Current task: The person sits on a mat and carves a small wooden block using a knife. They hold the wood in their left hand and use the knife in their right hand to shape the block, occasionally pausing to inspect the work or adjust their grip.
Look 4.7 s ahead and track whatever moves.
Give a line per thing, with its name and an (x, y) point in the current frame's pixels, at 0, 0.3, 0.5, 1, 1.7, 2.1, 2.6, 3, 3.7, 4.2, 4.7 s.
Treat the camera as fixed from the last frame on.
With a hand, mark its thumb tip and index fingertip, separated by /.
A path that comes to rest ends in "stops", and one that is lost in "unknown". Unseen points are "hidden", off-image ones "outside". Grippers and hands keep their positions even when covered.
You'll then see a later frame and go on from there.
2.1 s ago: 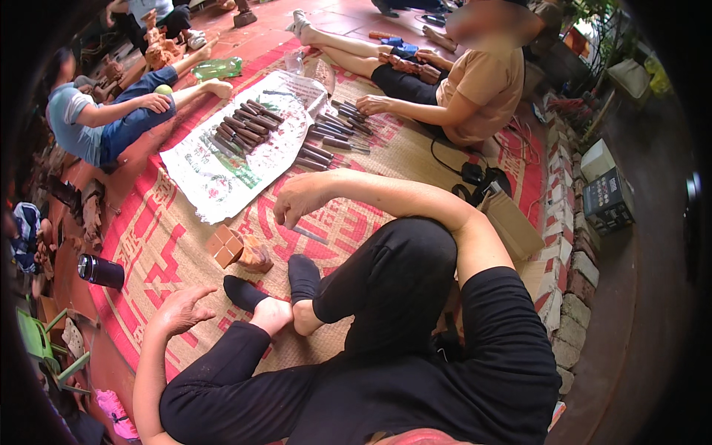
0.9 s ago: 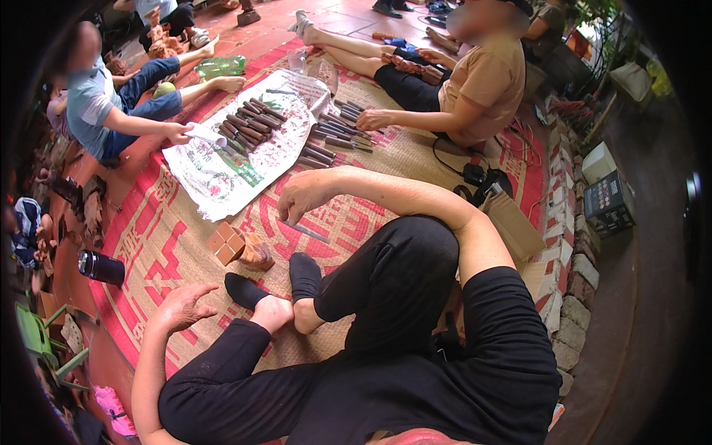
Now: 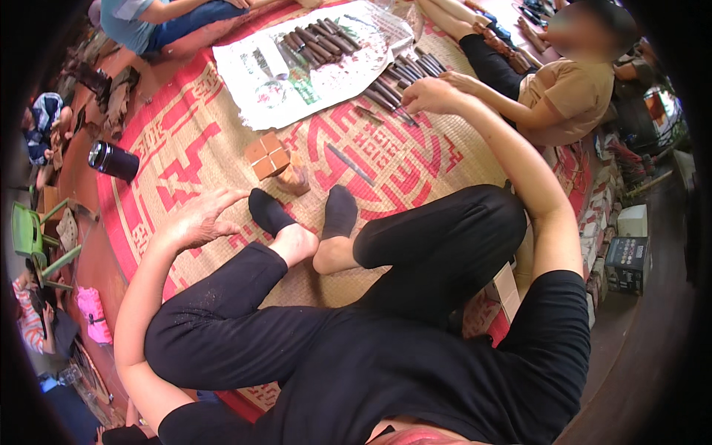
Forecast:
flat steel carving knife: (350, 165) (350, 165) (350, 165) (353, 167) (360, 162) (324, 114) (327, 132) stops
left hand: (236, 234)/(244, 193) (242, 232)/(251, 196) (243, 232)/(252, 197) (248, 238)/(254, 207) (261, 225)/(269, 193) (270, 193)/(287, 147) (284, 191)/(302, 139) (288, 183)/(295, 140) (271, 204)/(261, 170) (268, 213)/(260, 176) (267, 212)/(259, 176)
right hand: (407, 114)/(405, 105) (376, 139)/(378, 132) (357, 169)/(360, 161) (356, 165)/(358, 161) (363, 153)/(367, 151) (324, 120)/(329, 117) (321, 137)/(324, 131) (314, 142)/(319, 136) (313, 144)/(313, 137) (316, 139)/(315, 134) (318, 139)/(320, 134)

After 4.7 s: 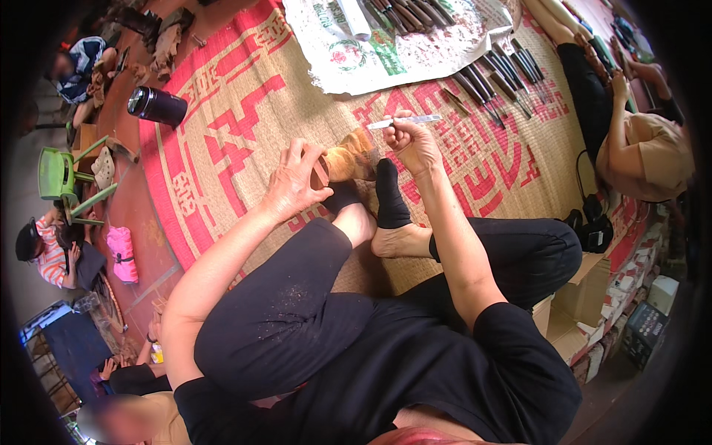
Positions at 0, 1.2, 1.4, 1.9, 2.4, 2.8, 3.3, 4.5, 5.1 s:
right hand: (397, 121)/(400, 115) (389, 131)/(393, 128) (387, 136)/(391, 132) (374, 143)/(377, 141) (375, 136)/(380, 139) (381, 134)/(384, 133) (385, 136)/(389, 137) (385, 130)/(390, 131) (377, 133)/(378, 132)

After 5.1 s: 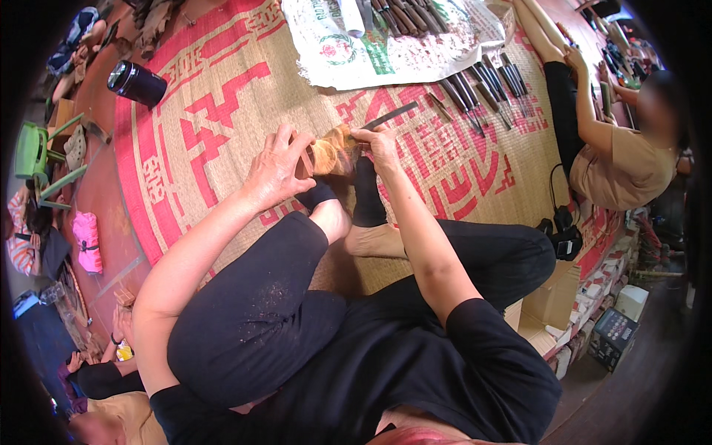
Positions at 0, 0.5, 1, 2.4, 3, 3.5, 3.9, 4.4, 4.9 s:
flat steel carving knife: (385, 118) (387, 118) (400, 119) (377, 110) (387, 101) (374, 99) (370, 97) (366, 105) (379, 101)
right hand: (357, 130)/(359, 129) (358, 128)/(359, 129) (363, 124)/(366, 126) (350, 126)/(352, 127) (354, 115)/(359, 118) (346, 117)/(353, 118) (346, 118)/(352, 119) (344, 118)/(351, 121) (350, 114)/(357, 116)

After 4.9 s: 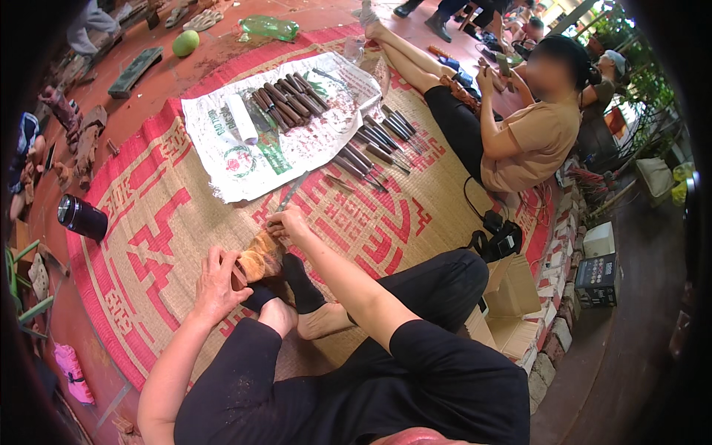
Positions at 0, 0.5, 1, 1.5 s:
flat steel carving knife: (287, 198) (292, 202) (284, 209) (293, 215)

